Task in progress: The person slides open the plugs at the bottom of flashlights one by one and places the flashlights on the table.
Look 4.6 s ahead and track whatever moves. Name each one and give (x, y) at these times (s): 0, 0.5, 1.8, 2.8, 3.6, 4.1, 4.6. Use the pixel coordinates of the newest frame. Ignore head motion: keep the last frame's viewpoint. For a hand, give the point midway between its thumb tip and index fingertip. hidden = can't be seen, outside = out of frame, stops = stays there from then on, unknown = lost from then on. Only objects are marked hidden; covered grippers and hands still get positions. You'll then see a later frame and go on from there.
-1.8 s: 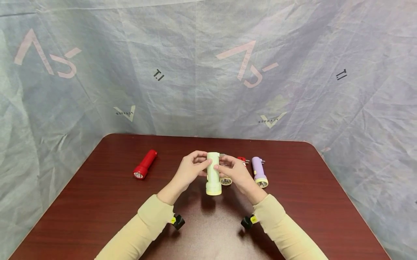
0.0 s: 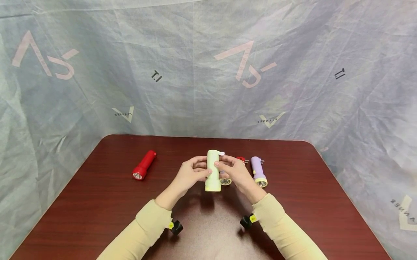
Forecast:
pale green flashlight: (213, 170) (211, 168) (209, 166) (210, 163) (205, 162) (204, 163) (206, 166)
right hand: (216, 161) (215, 162) (212, 166) (212, 162) (209, 165) (209, 167) (209, 170)

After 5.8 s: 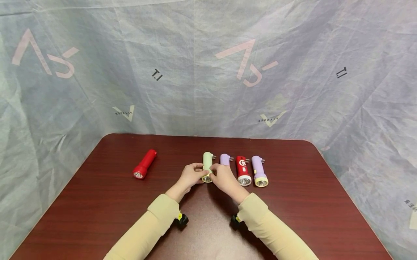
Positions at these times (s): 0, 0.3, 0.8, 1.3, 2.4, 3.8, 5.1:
plain red flashlight: (145, 164) (145, 164) (145, 164) (145, 164) (146, 164) (151, 167) (164, 162)
left hand: (207, 168) (207, 169) (200, 165) (178, 157) (140, 156) (148, 168) (162, 162)
right hand: (211, 172) (211, 172) (208, 169) (187, 163) (159, 163) (156, 168) (166, 165)

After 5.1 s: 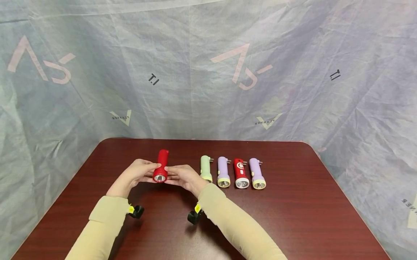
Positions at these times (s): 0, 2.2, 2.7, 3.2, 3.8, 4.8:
plain red flashlight: (162, 165) (178, 164) (181, 166) (183, 169) (187, 172) (191, 174)
right hand: (164, 169) (180, 171) (183, 171) (187, 167) (190, 165) (191, 169)

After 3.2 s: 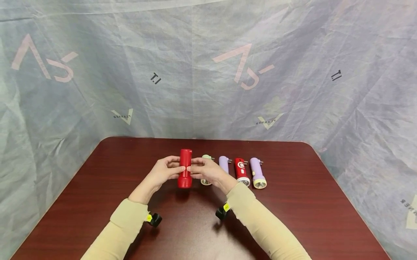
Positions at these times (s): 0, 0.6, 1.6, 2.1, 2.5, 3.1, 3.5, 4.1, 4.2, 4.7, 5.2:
plain red flashlight: (185, 168) (188, 171) (192, 173) (193, 173) (195, 173) (196, 174) (196, 174) (197, 175) stops
left hand: (184, 164) (188, 166) (190, 163) (192, 163) (193, 163) stops
right hand: (188, 166) (191, 164) (192, 168) (194, 168) (195, 167) (197, 164) (197, 163) (197, 164) (197, 164) (196, 166) (196, 168)

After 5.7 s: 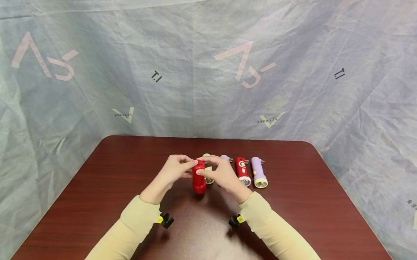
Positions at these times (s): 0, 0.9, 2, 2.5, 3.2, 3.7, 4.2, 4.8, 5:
plain red flashlight: (199, 177) (200, 178) (203, 177) (203, 177) (203, 177) (203, 174) (204, 173) (206, 169) (206, 168)
right hand: (198, 166) (198, 166) (204, 159) (204, 159) (205, 159) (204, 163) (204, 165) (207, 161) (208, 159)

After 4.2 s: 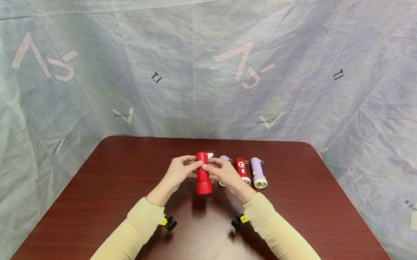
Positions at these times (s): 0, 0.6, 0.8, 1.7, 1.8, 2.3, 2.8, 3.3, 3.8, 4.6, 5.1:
plain red flashlight: (203, 173) (205, 170) (206, 168) (205, 167) (204, 167) (199, 163) (194, 159) (191, 161) (187, 158) (183, 159) (183, 162)
left hand: (201, 160) (201, 160) (203, 161) (203, 166) (202, 165) (197, 161) (192, 156) (189, 158) (184, 157) (180, 159) (180, 162)
right hand: (204, 165) (207, 161) (208, 160) (207, 159) (206, 158) (202, 159) (199, 161) (195, 163) (190, 161) (186, 161) (185, 165)

